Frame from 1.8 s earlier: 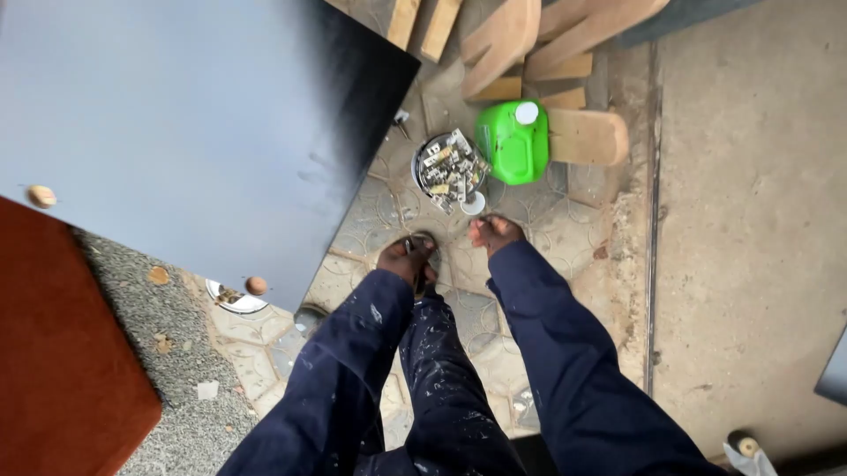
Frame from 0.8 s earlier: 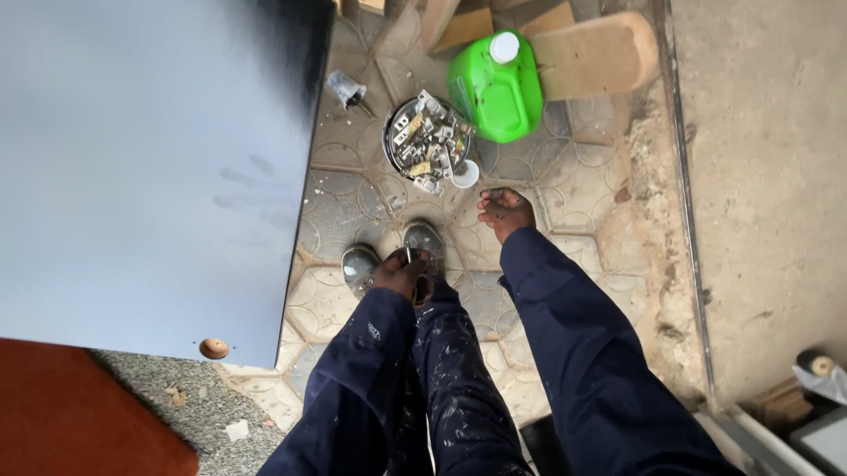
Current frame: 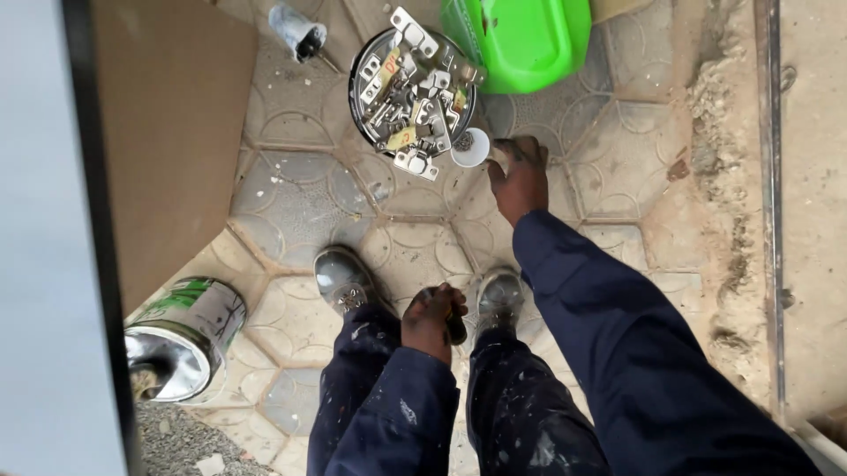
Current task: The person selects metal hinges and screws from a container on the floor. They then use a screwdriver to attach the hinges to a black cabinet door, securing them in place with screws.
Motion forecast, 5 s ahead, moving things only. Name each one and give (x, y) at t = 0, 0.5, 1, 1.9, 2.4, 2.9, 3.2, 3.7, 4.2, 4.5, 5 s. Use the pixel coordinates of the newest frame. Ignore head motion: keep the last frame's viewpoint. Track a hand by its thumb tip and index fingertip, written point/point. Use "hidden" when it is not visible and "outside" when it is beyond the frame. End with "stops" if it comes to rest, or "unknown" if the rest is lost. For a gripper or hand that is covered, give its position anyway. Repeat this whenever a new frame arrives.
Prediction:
stubby yellow and black screwdriver: (453, 321) (456, 315) (456, 307) (462, 295) (460, 273) (473, 268) (479, 267) (471, 263) (461, 269) (460, 266) (466, 272)
bunch of small screws: hidden hidden hidden (472, 150) (476, 197) (489, 222) (495, 224) (481, 221) (483, 187) (483, 170) (485, 145)
left hand: (446, 287)/(451, 298) (455, 284)/(465, 289) (457, 276)/(464, 284) (463, 263)/(467, 265) (462, 228)/(450, 219) (483, 224)/(481, 237) (487, 223)/(487, 229) (473, 220)/(478, 228) (467, 225)/(471, 232) (462, 224)/(465, 229) (466, 229)/(468, 233)
right hand: (492, 160)/(497, 146) (473, 146)/(473, 148) (476, 146)/(474, 146) (479, 151)/(477, 153) (474, 196)/(473, 194) (496, 221)/(496, 221) (515, 212)/(508, 209) (502, 212)/(496, 209) (465, 143)/(472, 144) (464, 146)/(471, 150) (486, 147)/(486, 146)

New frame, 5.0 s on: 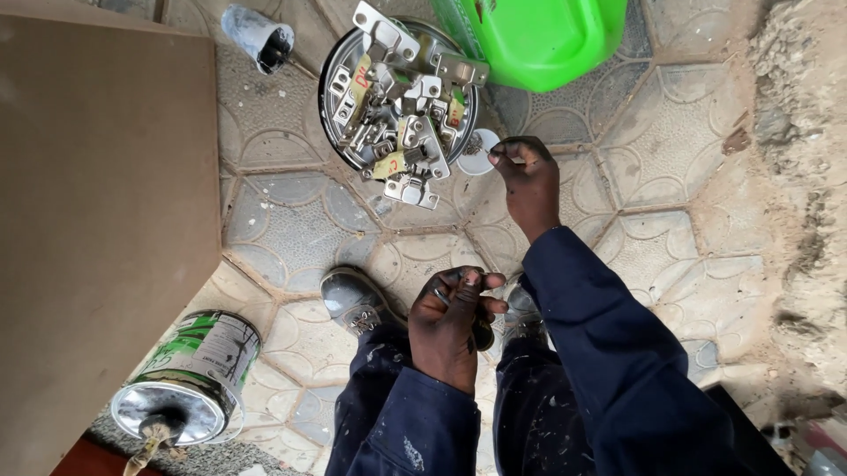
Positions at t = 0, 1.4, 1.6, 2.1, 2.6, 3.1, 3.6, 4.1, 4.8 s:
stubby yellow and black screwdriver: (479, 331) (465, 334) (464, 335) (450, 289) (454, 304) (424, 246) (428, 241) (435, 237) (447, 245)
metal hinge with tape marked B'': (457, 107) (457, 107) (457, 107) (457, 107) (457, 107) (461, 94) (477, 121) (493, 135) (512, 158)
metal hinge with tape marked C: (390, 165) (390, 165) (390, 165) (390, 165) (390, 165) (394, 161) (389, 166) (384, 161) (292, 205)
metal hinge with yellow tape label: hidden hidden hidden hidden hidden hidden (405, 141) (442, 131) (471, 147)
bunch of small screws: (494, 153) hidden hidden (459, 250) hidden hidden hidden hidden hidden
left hand: (475, 277)/(478, 280) (462, 281)/(468, 283) (461, 280)/(465, 284) (473, 261)/(476, 271) (445, 248)/(441, 232) (401, 196)/(396, 187) (406, 186)/(410, 182) (416, 181)/(423, 178) (437, 186)/(442, 185)
right hand: (495, 155)/(496, 154) (484, 146)/(483, 150) (479, 148)/(480, 147) (466, 199)/(464, 224) (472, 117)/(475, 139) (464, 101)/(469, 123) (503, 116)/(499, 122) (510, 137)/(513, 143) (523, 165)/(529, 161)

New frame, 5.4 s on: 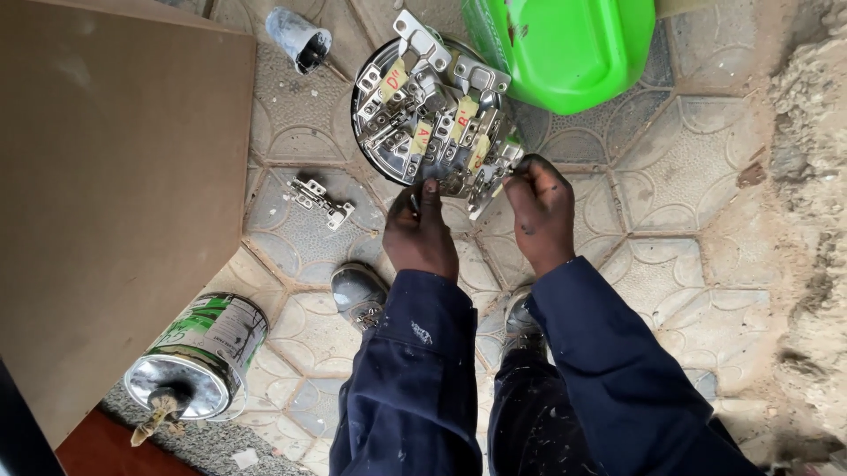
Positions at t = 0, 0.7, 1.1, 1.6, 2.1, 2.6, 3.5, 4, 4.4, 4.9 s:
stubby yellow and black screwdriver: (418, 214) (409, 206) (402, 200) (298, 420) outside outside hidden hidden hidden hidden
metal hinge with tape marked B'': (498, 178) (502, 172) (497, 153) (478, 271) outside outside outside outside outside outside
metal hinge with tape marked B': (463, 119) (452, 110) (431, 138) (358, 399) outside outside outside outside outside outside
metal hinge with yellow tape label: (479, 152) (479, 152) (460, 142) (428, 194) hidden hidden hidden hidden hidden hidden
left hand: (428, 179)/(431, 185) (449, 154)/(426, 136) (429, 186)/(417, 167) (354, 415)/(346, 404) outside outside outside outside outside outside
right hand: (511, 177)/(505, 180) (514, 162)/(504, 149) (515, 148)/(521, 134) (497, 258)/(478, 265) outside outside outside outside outside outside

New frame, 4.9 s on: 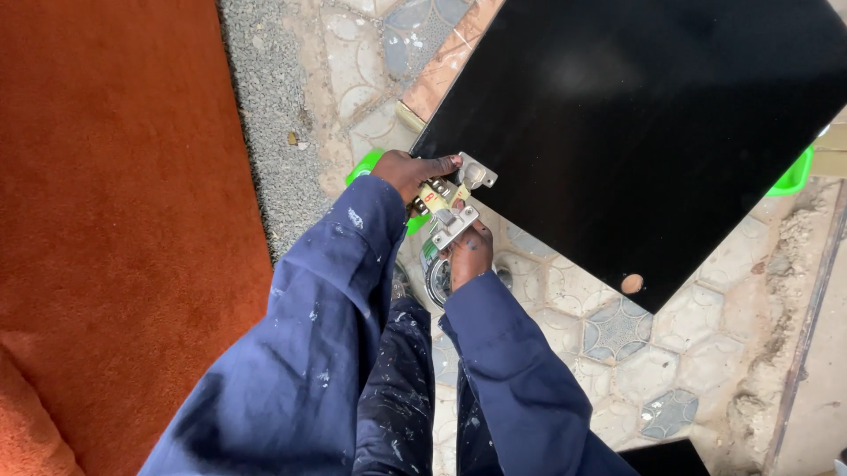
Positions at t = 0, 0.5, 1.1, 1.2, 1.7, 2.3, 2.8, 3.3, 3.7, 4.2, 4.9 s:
stubby yellow and black screwdriver: hidden hidden (420, 297) (434, 302) (470, 291) (528, 328) (563, 350) (562, 334) hidden hidden (631, 302)
metal hinge with tape marked B': (435, 204) (440, 208) (430, 274) (444, 284) (502, 252) (605, 310) (632, 310) (633, 312) (646, 312) (651, 311) (706, 308)
bunch of small screws: hidden hidden (511, 241) (516, 236) hidden hidden hidden hidden hidden hidden (702, 352)
left hand: (460, 168)/(434, 185) (458, 167)/(431, 184) (442, 220)/(451, 235) (451, 225)/(468, 247) (469, 224)/(486, 226) (574, 314)/(559, 316) (597, 311)/(586, 312) (594, 305)/(583, 306) (616, 276)/(585, 288) (621, 264)/(591, 278) (568, 275)/(631, 272)
right hand: (456, 207)/(446, 209) (456, 216)/(450, 207) (505, 243)/(501, 220) (521, 236)/(513, 217) (564, 227)/(536, 215) (607, 303)/(582, 304) (626, 308)/(612, 311) (630, 301)/(612, 316) (632, 297)/(618, 320) (632, 295)/(618, 317) (720, 338)/(699, 333)

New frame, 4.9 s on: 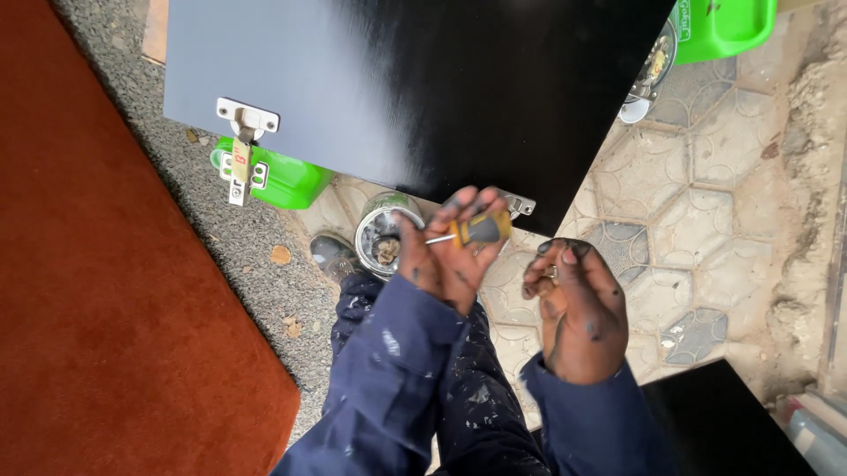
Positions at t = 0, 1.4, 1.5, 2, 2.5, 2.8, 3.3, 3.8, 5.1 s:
stubby yellow and black screwdriver: (478, 230) (543, 172) (539, 185) (586, 241) (511, 280) (504, 285) (373, 253) (300, 228) (468, 296)
metal hinge with tape marked B'': (241, 156) (241, 156) (241, 156) (241, 156) (241, 156) (241, 156) (238, 150) (118, 145) (459, 236)
metal hinge with tape marked B': (516, 209) (516, 209) (516, 209) (516, 209) (495, 231) (495, 239) (341, 199) (264, 175) (242, 152)
bunch of small screws: (551, 275) (494, 209) (489, 207) hidden hidden hidden hidden hidden hidden
left hand: (394, 215)/(472, 193) (471, 136)/(549, 136) (478, 141)/(548, 159) (432, 186)/(456, 227) (485, 240)/(473, 243) (448, 232)/(438, 240) (263, 174)/(246, 189) (167, 168)/(161, 183) (473, 265)/(448, 276)
right hand: (567, 253)/(548, 252) (520, 242)/(510, 234) (537, 235)/(543, 220) (596, 256)/(595, 197) (496, 242)/(498, 236) (495, 252)/(500, 245) (352, 215)/(360, 198) (276, 180)/(290, 178) (480, 253)/(472, 255)

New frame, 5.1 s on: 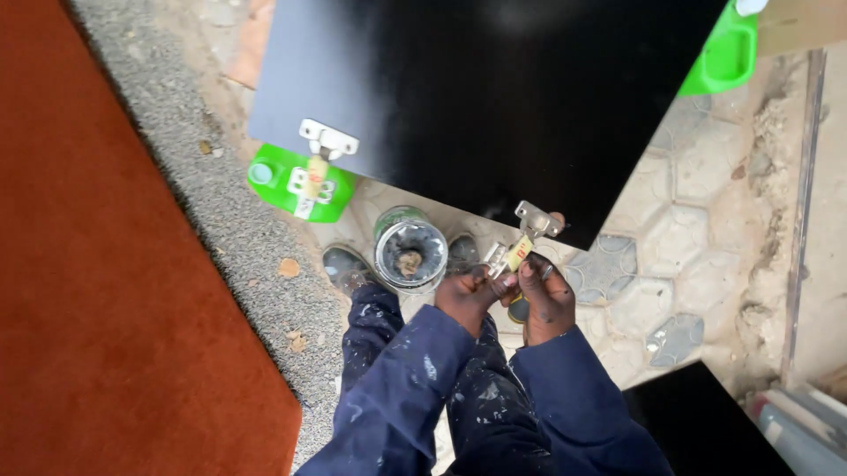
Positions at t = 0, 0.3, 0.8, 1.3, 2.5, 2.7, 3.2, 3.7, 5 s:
stubby yellow and black screwdriver: (519, 307) (546, 302) hidden hidden hidden hidden (582, 279) (553, 270) (423, 254)
metal hinge with tape marked B'': (519, 251) (545, 257) (546, 251) (539, 247) (537, 247) (536, 246) (549, 234) stops
bunch of small screws: hidden hidden hidden hidden hidden hidden (490, 250) (465, 225) (393, 240)
left hand: (528, 277)/(501, 288) (556, 275)/(532, 292) (526, 226)/(506, 245) (517, 217)/(499, 239) (532, 215)/(509, 234) (528, 214)/(509, 233) (487, 223)/(509, 225) (474, 217)/(488, 194) (385, 234)/(395, 231)
right hand: (531, 266)/(520, 268) (547, 266)/(544, 262) (543, 258)/(534, 259) (536, 250)/(535, 242) (534, 252)/(534, 247) (534, 251)/(533, 248) (560, 279)/(578, 255) (527, 276)/(551, 239) (397, 268)/(415, 214)

